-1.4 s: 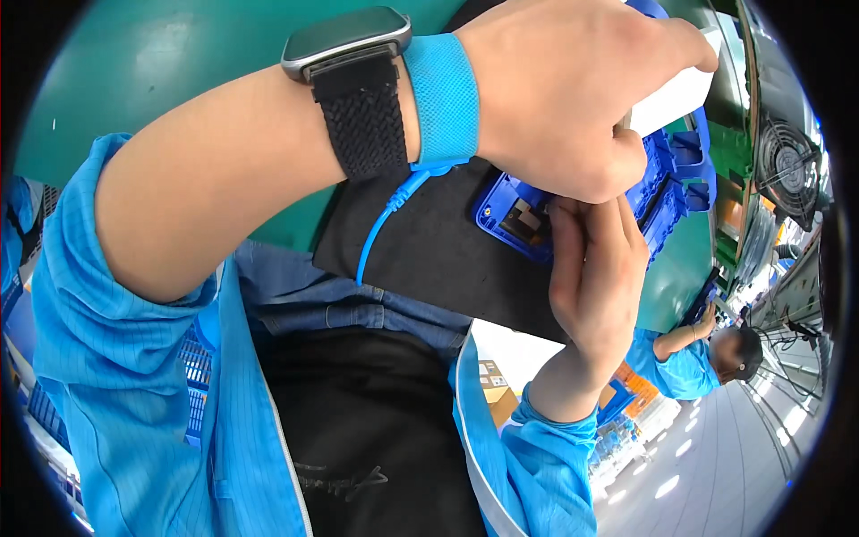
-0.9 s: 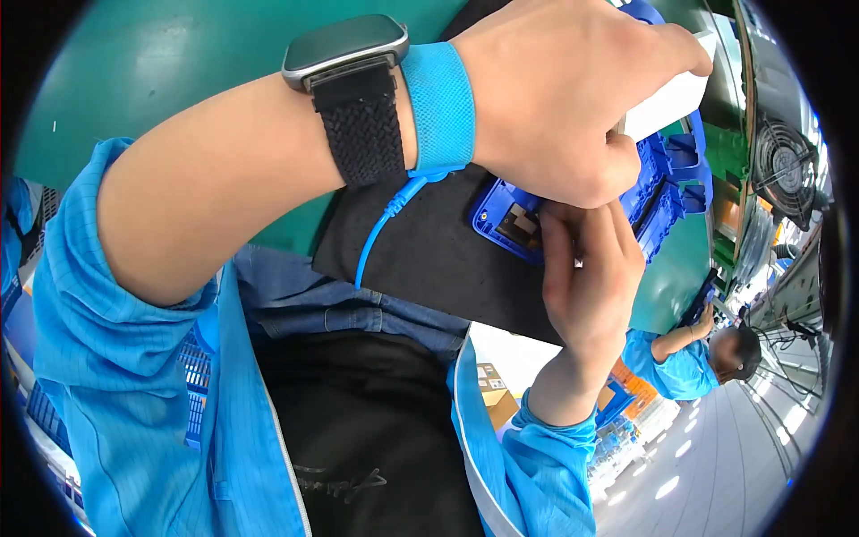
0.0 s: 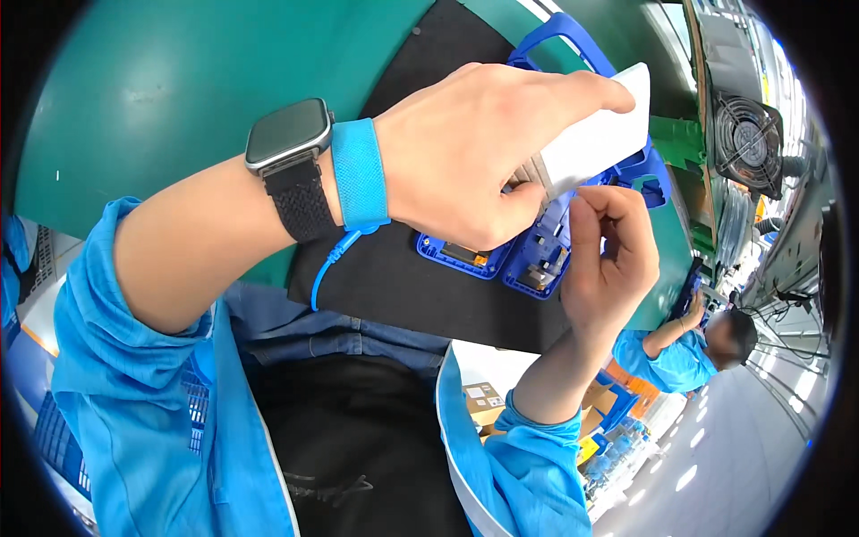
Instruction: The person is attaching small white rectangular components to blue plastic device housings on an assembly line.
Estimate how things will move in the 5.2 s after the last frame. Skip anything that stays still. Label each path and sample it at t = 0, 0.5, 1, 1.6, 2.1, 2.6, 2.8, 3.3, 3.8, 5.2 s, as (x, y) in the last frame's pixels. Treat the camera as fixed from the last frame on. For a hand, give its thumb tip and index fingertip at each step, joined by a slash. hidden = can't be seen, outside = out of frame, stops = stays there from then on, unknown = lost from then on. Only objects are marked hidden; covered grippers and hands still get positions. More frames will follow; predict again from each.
white backing sheet with adhesive strips: (591, 137) (590, 137) (581, 62) (565, 38) (567, 41) (582, 60) (600, 90) (584, 93) (588, 98) (494, 414)
left hand: (527, 169)/(616, 103) (535, 173)/(616, 108) (540, 99)/(616, 15) (544, 80)/outside (548, 80)/outside (536, 104)/(595, 22) (541, 134)/(617, 67) (538, 138)/(607, 60) (547, 142)/(610, 59) (438, 430)/(483, 387)
right hand: (574, 199)/(583, 196) (552, 201)/(558, 199) (523, 228)/(524, 224) (494, 200)/(490, 177) (490, 198)/(481, 176) (555, 160)/(570, 147) (579, 129)/(592, 116) (595, 150)/(598, 155) (564, 168)/(574, 164) (432, 306)/(406, 292)

